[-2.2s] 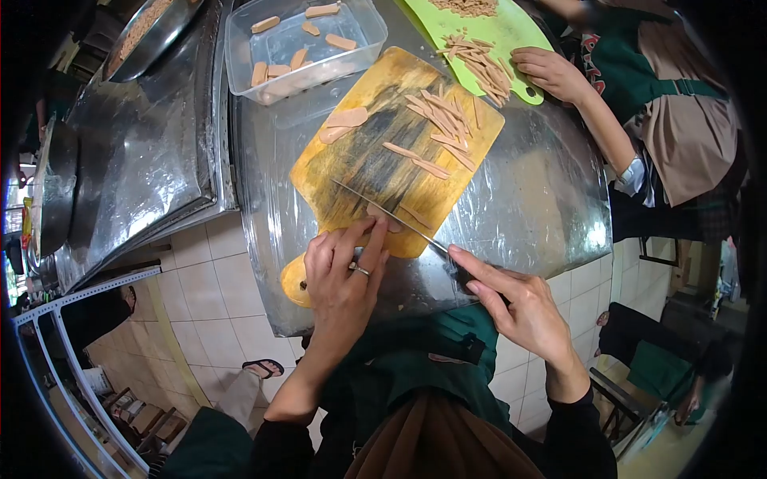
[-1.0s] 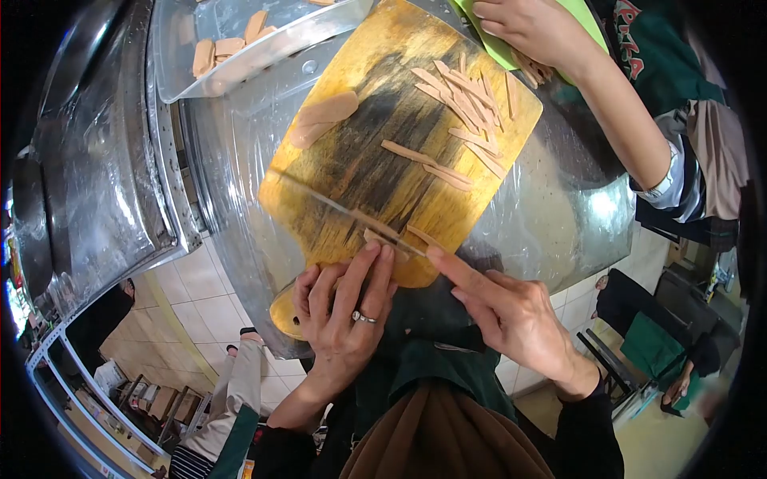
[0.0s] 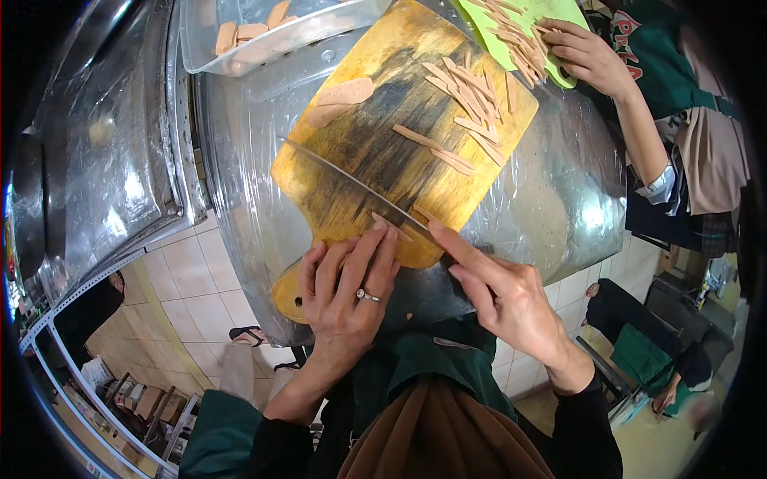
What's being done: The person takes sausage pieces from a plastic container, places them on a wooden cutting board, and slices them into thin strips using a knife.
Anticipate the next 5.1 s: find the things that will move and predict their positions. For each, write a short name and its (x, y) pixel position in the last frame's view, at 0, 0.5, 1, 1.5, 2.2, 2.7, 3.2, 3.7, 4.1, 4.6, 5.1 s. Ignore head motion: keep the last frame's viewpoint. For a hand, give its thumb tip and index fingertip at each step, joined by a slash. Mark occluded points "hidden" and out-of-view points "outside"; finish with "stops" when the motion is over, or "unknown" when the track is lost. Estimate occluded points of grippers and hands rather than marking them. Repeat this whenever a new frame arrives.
large kitchen knife with black handle: (389, 206) (406, 224) (435, 172) (471, 152) (479, 207) (450, 219) (432, 236) (411, 219) (421, 208) (416, 226) (410, 204)
flat pink sausage slice: (345, 92) (345, 92) (345, 92) (356, 89) (406, 223) (407, 213) (400, 208) (395, 200) stops
left hand: (386, 262)/(389, 232) (378, 263)/(376, 249) (287, 183)/(272, 143) (360, 97)/(336, 81) (395, 248)/(386, 225) (400, 257)/(402, 225) (391, 243)/(406, 214) (388, 241)/(403, 213) (385, 243)/(400, 213) stops
right hand: (460, 273)/(439, 223) (474, 296)/(461, 249) (497, 245)/(483, 195) (521, 236)/(513, 187) (519, 279)/(515, 239) (499, 288)/(487, 251) (476, 320)/(479, 272) (457, 309)/(453, 250) (471, 297)/(469, 242) (468, 315)/(457, 265) (464, 293)/(459, 235)

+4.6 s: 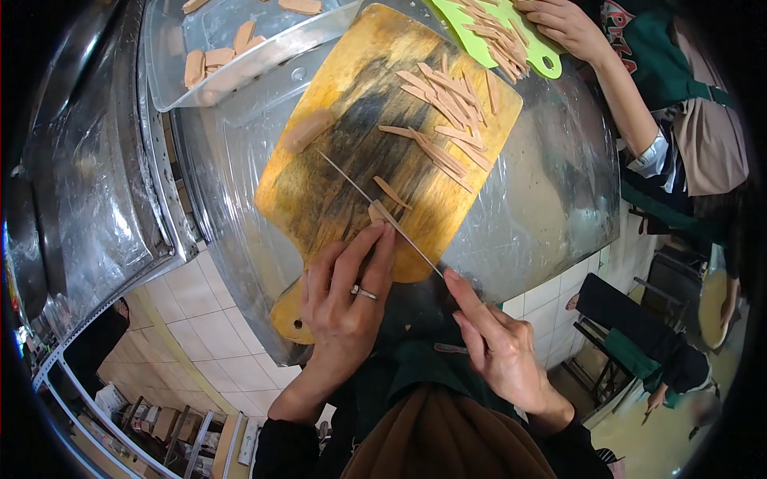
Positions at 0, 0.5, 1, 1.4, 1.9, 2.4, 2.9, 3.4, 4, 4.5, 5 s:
large kitchen knife with black handle: (406, 239) (397, 222) (390, 228) (402, 209) (419, 224) (436, 214) (440, 224) (442, 227) (415, 241) (385, 230) (403, 238)
flat pink sausage slice: (308, 131) (308, 131) (308, 131) (308, 131) (309, 127) (350, 184) (364, 191) (380, 213) (375, 219) (365, 232) (378, 226)
left hand: (375, 262)/(385, 231) (377, 258)/(384, 234) (377, 258)/(383, 236) (380, 255)/(381, 238) (295, 153)/(291, 123) (354, 200)/(341, 188) (373, 238)/(351, 205) (388, 272)/(387, 236) (368, 256)/(378, 225) (364, 263)/(376, 233) (363, 260)/(378, 225)
right hand: (466, 323)/(451, 277) (459, 304)/(449, 251) (446, 306)/(433, 255) (460, 287)/(451, 238) (480, 286)/(467, 245) (482, 279)/(472, 230) (485, 285)/(476, 238) (501, 299)/(485, 259) (494, 314)/(472, 265) (475, 300)/(440, 241) (481, 308)/(461, 255)

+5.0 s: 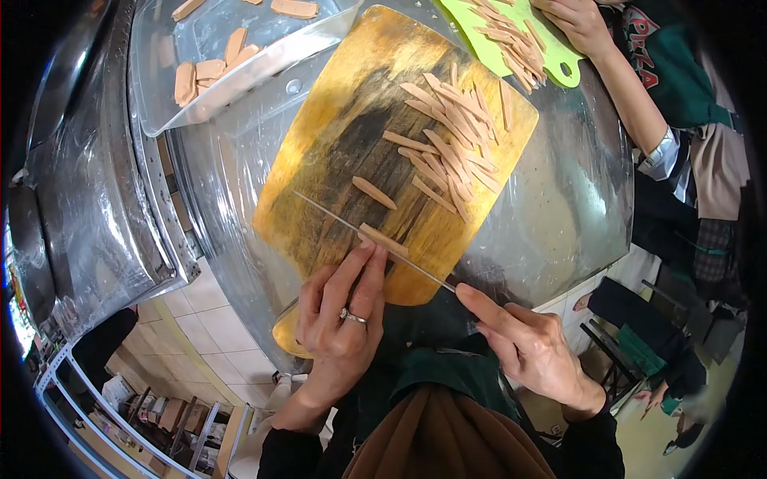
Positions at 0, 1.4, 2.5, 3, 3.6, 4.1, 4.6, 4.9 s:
large kitchen knife with black handle: (405, 260) (380, 247) (425, 192) (485, 147) (506, 177) (518, 177) (522, 168) (525, 168)
flat pink sausage slice: outside outside outside outside outside (340, 193) stops
small pink sausage slice: outside outside outside outside outside outside (258, 10) (270, 2)
left hand: (365, 279)/(379, 248) (362, 282)/(377, 253) (243, 260)/(239, 236) outside outside (343, 151)/(336, 128) (263, 18)/(245, 7) (294, 4)/outside
right hand: (481, 331)/(463, 282) (459, 314)/(435, 273) (491, 265)/(474, 209) (535, 252)/(531, 184) (541, 277)/(542, 215) (548, 278)/(551, 213) (549, 272)/(553, 211) (551, 272)/(555, 209)

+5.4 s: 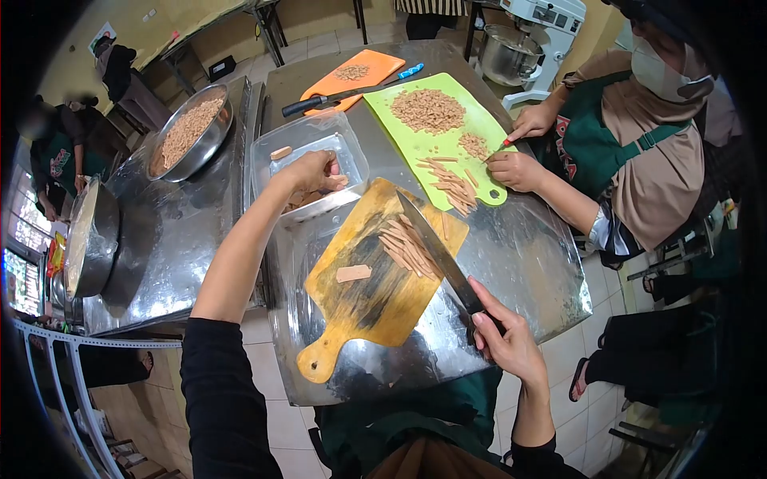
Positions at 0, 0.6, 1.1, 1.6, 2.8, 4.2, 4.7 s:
large kitchen knife with black handle: (446, 261) (439, 265) (440, 261) (439, 264) (450, 279) (441, 290) (431, 312)
flat pink sausage slice: (354, 273) (354, 273) (354, 273) (354, 273) (354, 273) (359, 274) (376, 300)
small pink sausage slice: (336, 181) (344, 262) (339, 253) (339, 253) (339, 253) hidden hidden
flat pink sausage slice: (338, 183) (346, 268) (342, 265) (342, 265) (342, 265) hidden hidden
flat pink sausage slice: (280, 152) (280, 152) (281, 153) (294, 171) (289, 160) hidden hidden
handful of sausage slices: (302, 199) (302, 199) (302, 199) (302, 199) (283, 169) hidden (334, 265)
left hand: (340, 192)/(332, 175) (354, 288)/(343, 261) (289, 154)/(284, 142) (302, 172)/(290, 166) (301, 173)/(293, 166) (360, 276)/(358, 268) (362, 323)/(363, 304)
right hand: (475, 318)/(470, 280) (469, 325)/(466, 286) (473, 322)/(468, 284) (470, 325)/(465, 287) (479, 340)/(476, 302) (469, 347)/(464, 310) (467, 362)/(458, 326)

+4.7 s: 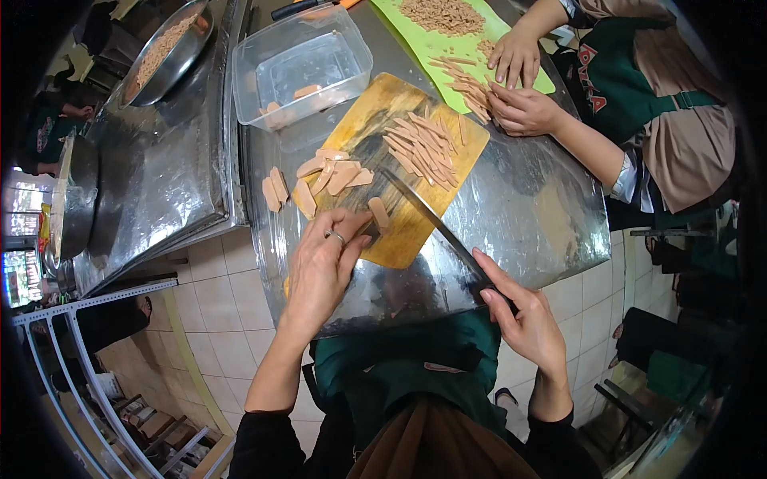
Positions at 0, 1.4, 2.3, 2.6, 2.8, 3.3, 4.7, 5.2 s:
large kitchen knife with black handle: (446, 231) (429, 259) (428, 245) (428, 258) (430, 262) (415, 249) stops
left hand: (362, 242)/(363, 217) (376, 258)/(382, 235) (373, 258)/(387, 224) (374, 258)/(385, 226) (373, 258)/(385, 227) (370, 259)/(384, 228) (371, 260)/(382, 231) (370, 257)/(375, 238)
right hand: (485, 295)/(478, 250) (498, 326)/(470, 272) (488, 305)/(468, 258) (495, 314)/(471, 272) (497, 316)/(471, 279) (482, 303)/(453, 255) (462, 297)/(440, 252) (473, 305)/(453, 261)

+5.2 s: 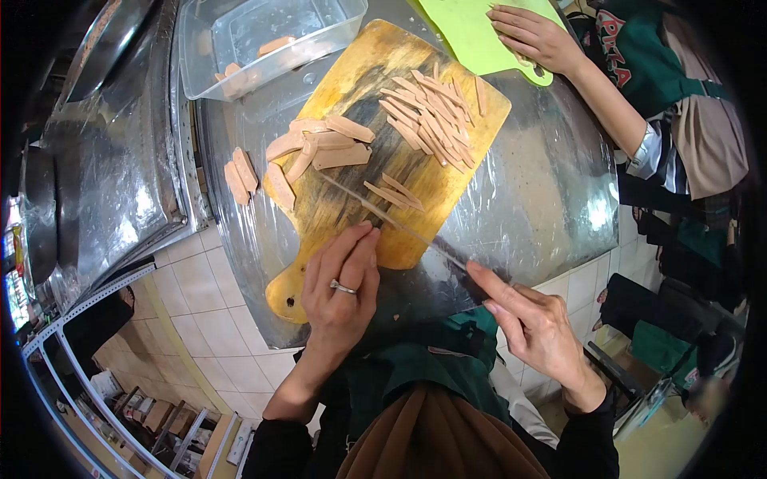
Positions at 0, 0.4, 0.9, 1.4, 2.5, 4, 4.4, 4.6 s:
large kitchen knife with black handle: (418, 237) (435, 225) (461, 189) (451, 233) (432, 267) (417, 228) (420, 257) (421, 256)
flat pink sausage slice: (280, 187) (280, 187) (289, 186) (395, 235) (400, 247) stops
left hand: (366, 253)/(373, 232) (297, 238)/(290, 206) (291, 198)/(272, 163) (401, 256)/(391, 243) stops
right hand: (489, 307)/(472, 262) (504, 297)/(485, 256) (515, 267)/(505, 224) (502, 302)/(492, 261) (497, 339)/(482, 292) (487, 300)/(470, 247) (485, 324)/(472, 275) (486, 325)/(471, 274)

